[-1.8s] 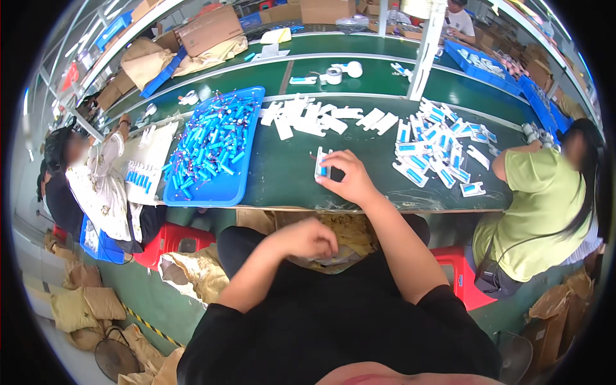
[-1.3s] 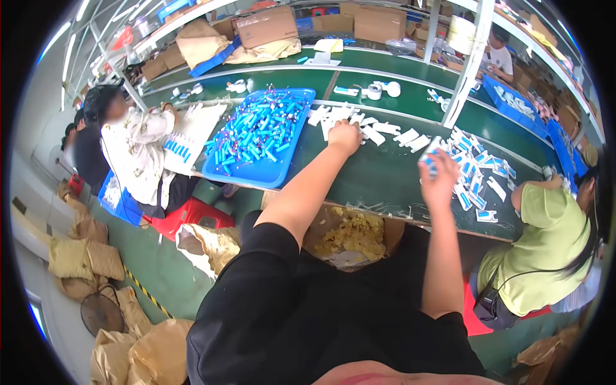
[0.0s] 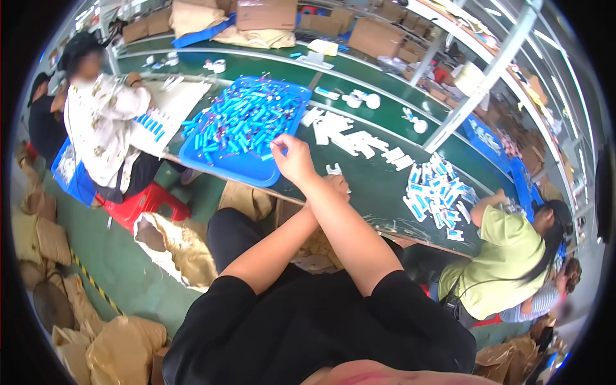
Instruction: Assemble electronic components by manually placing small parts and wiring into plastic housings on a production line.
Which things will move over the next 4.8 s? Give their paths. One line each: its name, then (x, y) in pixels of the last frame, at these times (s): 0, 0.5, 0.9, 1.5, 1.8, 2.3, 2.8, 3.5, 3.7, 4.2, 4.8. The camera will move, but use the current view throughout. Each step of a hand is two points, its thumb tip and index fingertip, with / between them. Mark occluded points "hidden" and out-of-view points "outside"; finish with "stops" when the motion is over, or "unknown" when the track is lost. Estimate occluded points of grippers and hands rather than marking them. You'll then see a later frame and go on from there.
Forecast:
white plastic housing: (336, 177) (340, 184) (337, 185) (338, 186) (338, 186) (338, 183) (336, 182) (422, 184) (430, 179) hidden hidden
blue wired battery: (269, 156) (374, 181) (370, 182) (369, 183) (363, 184) (364, 187) (339, 184) (424, 185) (431, 181) hidden hidden
left hand: (342, 196)/(340, 190) (332, 186)/(330, 187) (331, 184)/(331, 183) (333, 185)/(334, 185) (332, 184)/(333, 184) (334, 182)/(334, 178) (308, 169)/(310, 170) (331, 232)/(332, 232) (338, 163)/(340, 152) (319, 142)/(308, 133) (320, 137)/(315, 128)
right hand: (271, 146)/(275, 147) (368, 176)/(370, 174) (368, 186)/(369, 175) (366, 186)/(367, 178) (363, 190)/(364, 180) (361, 190)/(362, 182) (340, 192)/(339, 184) (413, 182)/(423, 175) (421, 183)/(432, 174) (275, 157)/(273, 146) (259, 161)/(259, 151)

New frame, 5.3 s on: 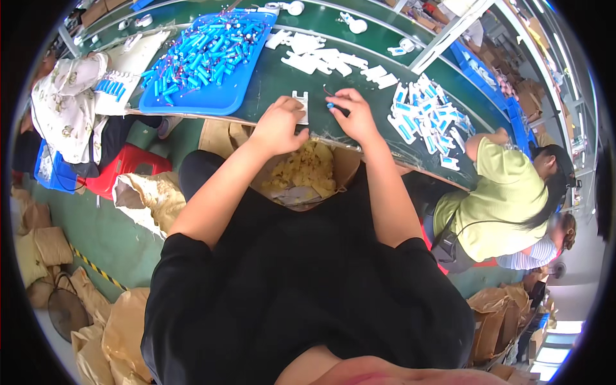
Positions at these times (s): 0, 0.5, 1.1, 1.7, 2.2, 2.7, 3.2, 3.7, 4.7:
white plastic housing: (300, 107) (307, 116) (311, 108) (307, 109) (306, 108) (305, 107) (302, 108) (408, 104) hidden
blue wired battery: (332, 106) (333, 105) (333, 105) (325, 90) (325, 91) (309, 108) (304, 112) (410, 107) hidden
left hand: (299, 124)/(301, 116) (299, 115)/(297, 116) (300, 111)/(305, 107) (301, 108)/(301, 105) (303, 103)/(305, 101) (259, 93)/(267, 93) (270, 163)/(271, 157) (314, 85)/(316, 72) (320, 107)/(316, 103)
right hand: (331, 106)/(328, 96) (329, 111)/(332, 100) (330, 109)/(332, 100) (324, 91)/(324, 83) (325, 92)/(324, 85) (310, 112)/(309, 100) (302, 125)/(305, 109) (402, 108)/(415, 100) (220, 83)/(223, 74)

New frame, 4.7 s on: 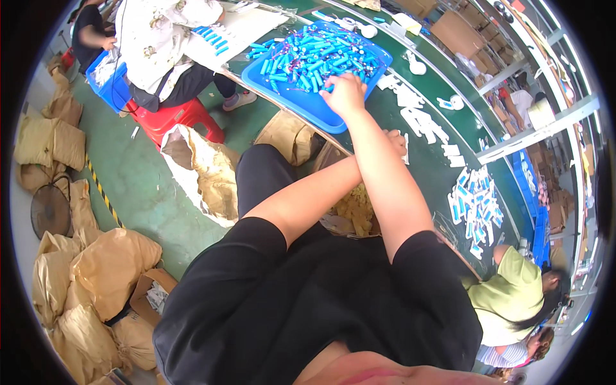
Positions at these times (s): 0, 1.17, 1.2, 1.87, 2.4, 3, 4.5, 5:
white plastic housing: (403, 147) (400, 153) (400, 153) (393, 156) (393, 154) (398, 158) hidden hidden
blue wired battery: (328, 88) (431, 159) (438, 159) (405, 166) (412, 158) (404, 157) hidden hidden
white plastic housing: hidden hidden hidden hidden hidden hidden (408, 139) (397, 167)
left hand: (399, 160)/(397, 154) (392, 155)/(394, 153) (392, 155)/(394, 153) (388, 150)/(389, 150) (390, 151)/(393, 149) (381, 109)/(384, 111) (401, 139)/(400, 135) (392, 163)/(390, 162)
right hand: (322, 94)/(328, 87) (435, 160)/(438, 153) (436, 160)/(441, 153) (401, 169)/(401, 160) (406, 162)/(411, 153) (400, 165)/(404, 156) (427, 166)/(430, 158) (416, 164)/(422, 159)

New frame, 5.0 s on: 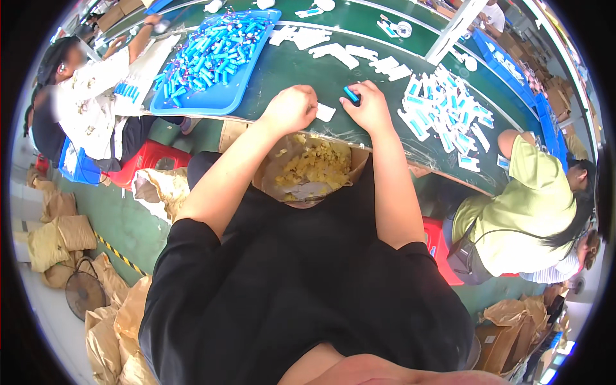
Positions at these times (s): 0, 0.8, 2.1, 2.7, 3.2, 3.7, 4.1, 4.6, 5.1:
blue wired battery: (351, 94) (348, 94) (335, 101) (331, 108) (443, 88) hidden hidden hidden hidden
white plastic housing: (321, 112) (327, 106) (329, 104) (330, 104) (441, 89) hidden hidden hidden hidden
white plastic housing: hidden hidden hidden hidden hidden (387, 65) (368, 80) (327, 87) (320, 87)
white plastic housing: hidden hidden hidden hidden hidden (398, 73) (372, 95) (352, 77) (352, 77)
adhesive backing scrap: hidden hidden (296, 66) (290, 170) hidden hidden hidden hidden hidden
left hand: (314, 110)/(312, 110) (317, 109)/(318, 108) (291, 70)/(296, 67) (282, 162)/(285, 165) (305, 177)/(313, 181) (384, 83)/(392, 69) (364, 101)/(360, 90) (318, 105)/(324, 103) (320, 111)/(320, 102)
right hand: (348, 99)/(352, 90) (346, 102)/(346, 91) (339, 110)/(334, 96) (334, 121)/(331, 104) (430, 86)/(444, 81) (374, 121)/(372, 118) (373, 120)/(372, 116) (380, 119)/(377, 115) (263, 79)/(260, 74)

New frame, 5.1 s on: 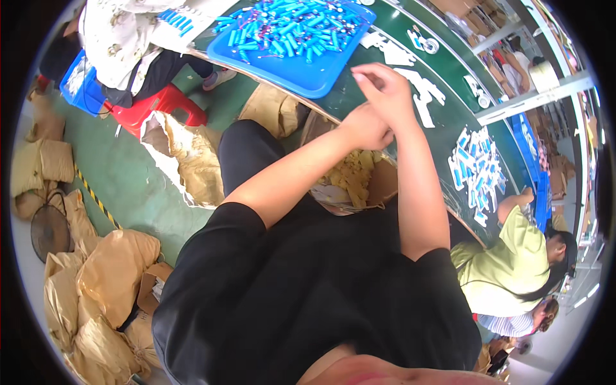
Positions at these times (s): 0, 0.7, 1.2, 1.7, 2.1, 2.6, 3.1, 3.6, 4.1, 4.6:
white plastic housing: (397, 109) (388, 105) (389, 121) (383, 123) (385, 126) (385, 121) (379, 116) (384, 117) (400, 113) (474, 159)
blue wired battery: hidden (326, 64) (402, 117) (399, 118) (396, 116) (396, 116) (397, 114) (386, 120) (400, 118) (475, 160)
adhesive backing scrap: hidden hidden hidden hidden hidden hidden (382, 106) (346, 169) hidden hidden
left hand: (392, 133)/(394, 123) (392, 136)/(392, 127) (382, 127)/(386, 126) (375, 122)/(375, 121) (376, 124)/(378, 122) (382, 119)/(382, 116) (382, 106)/(383, 104) (345, 161)/(345, 162) (351, 189)/(355, 193) (414, 135)/(416, 118)
right hand: (359, 79)/(356, 72) (324, 64)/(323, 59) (402, 122)/(403, 110) (395, 123)/(401, 105) (394, 124)/(397, 108) (392, 123)/(395, 111) (392, 121)/(395, 109) (385, 131)/(386, 118) (394, 129)/(403, 117) (468, 155)/(479, 151)

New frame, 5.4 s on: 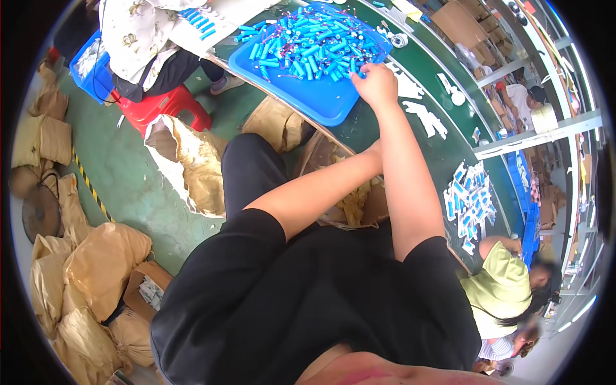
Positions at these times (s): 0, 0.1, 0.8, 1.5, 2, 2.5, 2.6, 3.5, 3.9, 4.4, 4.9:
blue wired battery: hidden hidden hidden (342, 75) (378, 90) (421, 157) (416, 153) (416, 151) (417, 151) (420, 152) (401, 161)
adhesive backing scrap: hidden hidden hidden hidden hidden hidden hidden hidden hidden (402, 139) (326, 196)
left hand: (409, 157)/(408, 152) (405, 154)/(403, 151) (399, 155)/(399, 149) (398, 152)/(401, 146) (399, 158)/(400, 152) (395, 158)/(399, 156) (389, 155)/(392, 154) (389, 149)/(390, 149) (386, 152)/(391, 152) (398, 136)/(399, 136) (327, 189)/(326, 188)
right hand: (345, 76)/(353, 72) (336, 79)/(346, 74) (342, 75)/(354, 71) (357, 64)/(357, 65) (402, 92)/(400, 91) (424, 154)/(426, 152) (425, 156)/(425, 151) (411, 152)/(419, 147) (411, 152)/(419, 147) (416, 156)/(421, 147) (402, 170)/(402, 160)

